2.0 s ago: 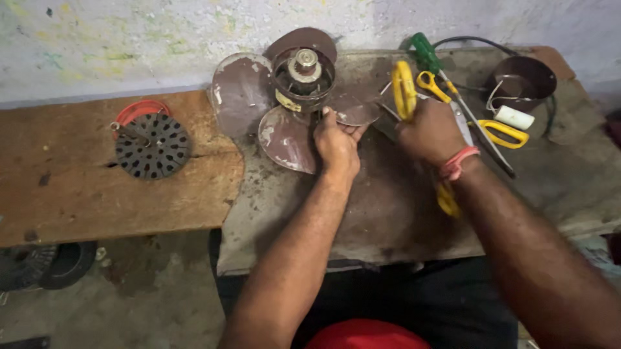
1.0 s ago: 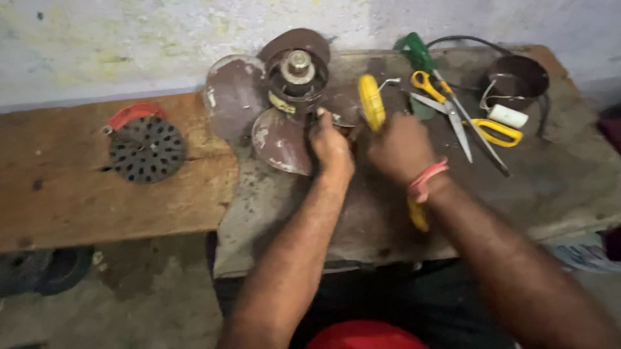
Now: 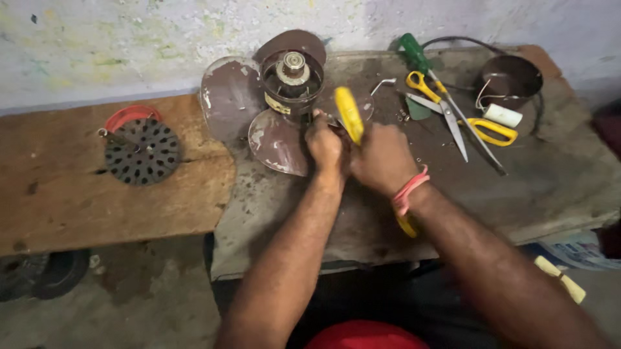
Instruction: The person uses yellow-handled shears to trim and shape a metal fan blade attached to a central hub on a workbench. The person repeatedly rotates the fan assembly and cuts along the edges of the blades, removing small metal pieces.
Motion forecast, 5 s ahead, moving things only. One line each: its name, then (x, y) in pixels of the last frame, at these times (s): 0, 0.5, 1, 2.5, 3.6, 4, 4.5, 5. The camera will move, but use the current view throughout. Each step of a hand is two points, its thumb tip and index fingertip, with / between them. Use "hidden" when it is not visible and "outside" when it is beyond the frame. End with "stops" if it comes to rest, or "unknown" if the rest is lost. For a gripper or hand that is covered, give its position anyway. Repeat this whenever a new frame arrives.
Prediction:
large yellow-handled shears: (374, 157) (378, 145) (393, 159) (438, 141) (438, 146) (436, 148) stops
left hand: (314, 102)/(333, 103) (314, 104)/(329, 109) (310, 114)/(338, 109) (411, 63)/(409, 72) (319, 64)/(276, 38) (291, 53)/(262, 46) (294, 64)/(309, 47) (248, 134)/(227, 127)
right hand: (358, 144)/(374, 146) (354, 138)/(366, 137) (369, 155)/(361, 145) (433, 112)/(430, 111) (430, 120)/(430, 118) (430, 121)/(427, 116) (428, 120)/(424, 118) (425, 124)/(421, 123)

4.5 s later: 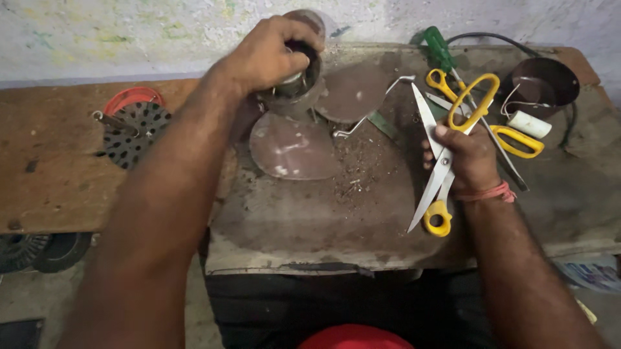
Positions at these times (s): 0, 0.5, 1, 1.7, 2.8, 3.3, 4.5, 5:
brown metal fan blade assembly: (291, 87) (284, 94) (284, 94) (283, 97) (284, 95) (291, 94) (294, 92) (281, 93)
large yellow-handled shears: (445, 159) (443, 162) (445, 164) (442, 167) (442, 167) (444, 171) (449, 163) (412, 121)
left hand: (302, 63)/(319, 45) (252, 132)/(231, 124) (296, 124)/(263, 131) (318, 166)/(306, 133) (307, 177)/(266, 135) (300, 117)/(252, 73) (291, 148)/(274, 135) (318, 145)/(322, 134)
right hand: (441, 129)/(437, 127) (438, 133)/(433, 132) (439, 136)/(436, 132) (437, 140)/(435, 137) (435, 139)/(429, 136) (435, 139)/(432, 136) (438, 138)/(432, 128) (381, 123)/(386, 100)

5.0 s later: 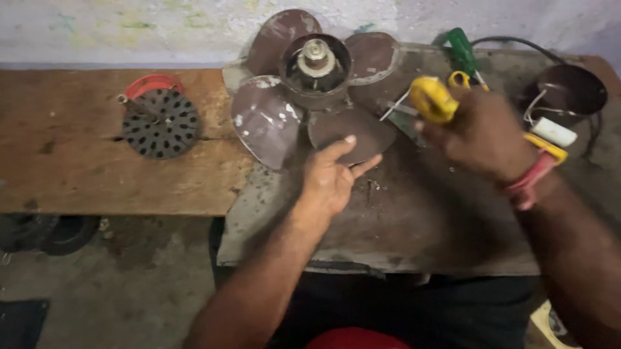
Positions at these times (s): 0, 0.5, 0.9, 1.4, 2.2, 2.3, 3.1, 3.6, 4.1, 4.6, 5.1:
large yellow-handled shears: (456, 121) (422, 115) (435, 110) (442, 137) (431, 136) (435, 128) (419, 124) (419, 122) (420, 120) (421, 124) (456, 107)
left hand: (350, 140)/(354, 129) (351, 136)/(353, 116) (359, 139)/(360, 114) (361, 145)/(361, 117) (366, 142)/(365, 118) (363, 148)/(362, 124) (367, 145)/(366, 129) (370, 145)/(365, 133) (373, 143)/(366, 132) (367, 144)/(362, 128) (363, 140)/(364, 112)
right hand: (423, 122)/(429, 99) (410, 118)/(423, 114) (419, 111)/(428, 105) (417, 139)/(416, 122) (409, 128)/(411, 115) (408, 128)/(415, 117) (403, 122)/(414, 118) (398, 117)/(409, 114) (394, 119)/(403, 114) (395, 127)/(398, 120) (420, 104)/(429, 100)

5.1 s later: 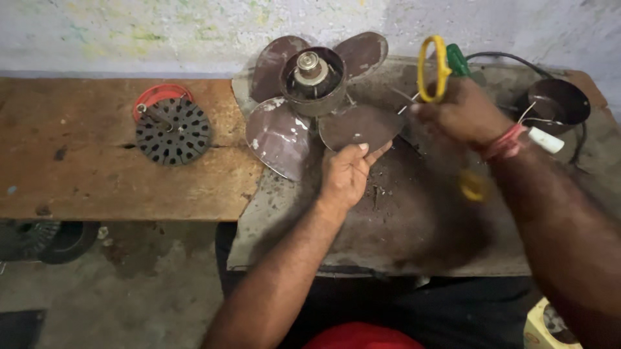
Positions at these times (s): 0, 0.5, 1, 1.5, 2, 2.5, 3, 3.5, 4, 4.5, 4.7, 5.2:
brown metal fan blade assembly: (315, 94) (312, 92) (292, 82) (291, 80) (339, 68) (343, 71) (343, 71) (343, 71) (346, 75) (341, 69) stops
large yellow-handled shears: (446, 114) (435, 111) (412, 106) (382, 116) (396, 113) (385, 117) (389, 133) (383, 152) (380, 167) (376, 165) (392, 137) (392, 132)
left hand: (362, 146)/(361, 120) (378, 131)/(367, 120) (297, 139)/(314, 124) (309, 142)/(309, 126) (324, 138)/(327, 118) (310, 129)/(316, 116) (306, 129)/(317, 116) (305, 127)/(311, 112) (303, 129)/(311, 116) stops
right hand: (413, 112)/(421, 108) (421, 121)/(428, 110) (383, 118)/(396, 97) (361, 124)/(363, 102) (374, 123)/(369, 98) (373, 134)/(362, 110) (376, 145)/(376, 125) (371, 165)/(370, 148) (372, 180)/(364, 156) (372, 180)/(364, 157) (375, 153)/(379, 136) (376, 149)/(377, 133)

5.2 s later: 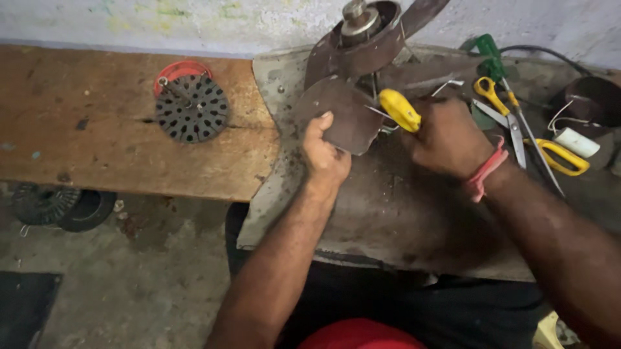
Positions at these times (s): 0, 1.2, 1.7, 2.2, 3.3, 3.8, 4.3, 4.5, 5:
large yellow-handled shears: (417, 124) (417, 161) (431, 139) (425, 153) (418, 175) (423, 169) (427, 148) (425, 144) (419, 173)
right hand: (399, 141)/(401, 123) (410, 174)/(404, 153) (422, 157)/(425, 137) (415, 163)/(415, 140) (418, 185)/(410, 161) (420, 176)/(418, 158) (424, 167)/(432, 153) (418, 164)/(421, 149) (416, 182)/(413, 163)

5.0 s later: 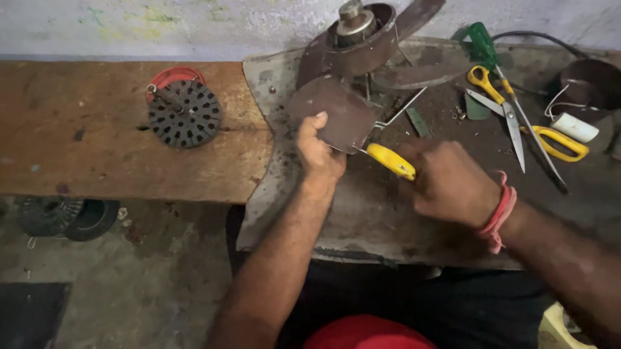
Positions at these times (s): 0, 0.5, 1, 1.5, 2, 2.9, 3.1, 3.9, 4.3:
brown metal fan blade assembly: (361, 58) (358, 63) (350, 65) (338, 72) (330, 73) (330, 73) (330, 73) (327, 72) (328, 69)
large yellow-handled shears: (409, 171) (415, 195) (526, 128) (518, 101) (508, 95) (503, 144) (500, 149) stops
left hand: (316, 119)/(326, 103) (323, 118)/(327, 100) (367, 115)/(370, 108) (380, 111)/(366, 100) (446, 98)/(420, 68) (460, 100)/(459, 83) (390, 135)/(402, 111) (328, 115)/(343, 109) (338, 123)/(347, 108)
right hand: (407, 180)/(403, 161) (421, 207)/(418, 193) (484, 135)/(486, 127) (476, 99)/(481, 95) (476, 105)/(476, 104) (492, 118)/(485, 119) (493, 124)/(485, 124) stops

